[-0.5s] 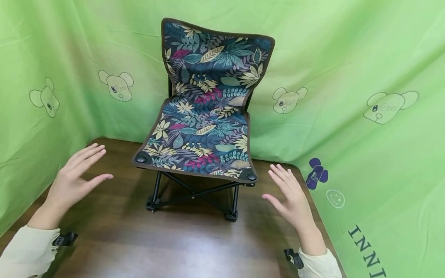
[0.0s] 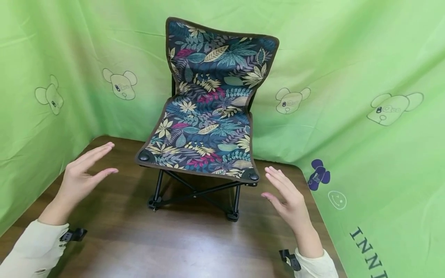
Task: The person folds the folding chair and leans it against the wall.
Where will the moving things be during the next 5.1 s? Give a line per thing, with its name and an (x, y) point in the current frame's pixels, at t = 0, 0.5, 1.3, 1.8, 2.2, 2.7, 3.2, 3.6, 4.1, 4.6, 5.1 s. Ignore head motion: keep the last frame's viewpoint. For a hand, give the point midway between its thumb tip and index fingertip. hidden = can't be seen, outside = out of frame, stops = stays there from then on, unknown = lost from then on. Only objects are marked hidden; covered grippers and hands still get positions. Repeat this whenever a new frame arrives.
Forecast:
left hand: (126, 161) (135, 159) (154, 160) (157, 161) (160, 161) (165, 160) (167, 155) (172, 154) (174, 151) (171, 150) (174, 147)
right hand: (276, 185) (271, 184) (261, 183) (260, 182) (259, 181) (257, 179) (257, 174) (256, 172) (254, 169) (249, 168) (248, 165)

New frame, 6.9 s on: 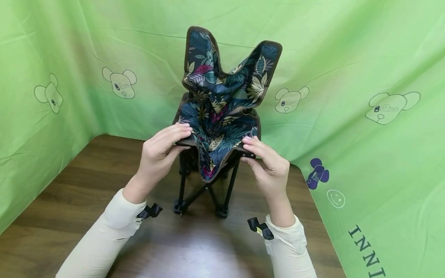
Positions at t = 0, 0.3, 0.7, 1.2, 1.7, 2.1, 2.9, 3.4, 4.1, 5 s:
left hand: (202, 139) (207, 135) (212, 132) (214, 130) (217, 127) (219, 126) (222, 126) (223, 125) (225, 125) (206, 124)
right hand: (255, 152) (254, 147) (252, 144) (248, 140) (243, 136) (240, 133) (237, 132) (237, 130) (239, 131) (252, 133)

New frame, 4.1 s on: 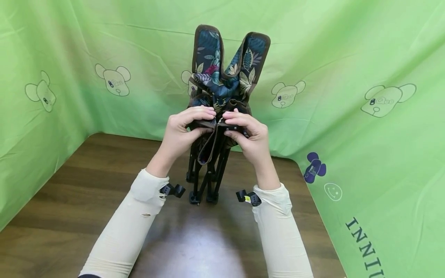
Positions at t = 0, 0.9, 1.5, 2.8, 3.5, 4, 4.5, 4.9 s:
left hand: (224, 123) (206, 123) (193, 139) (207, 178) (209, 178) stops
right hand: (238, 128) (250, 130) (270, 141) (232, 176) stops

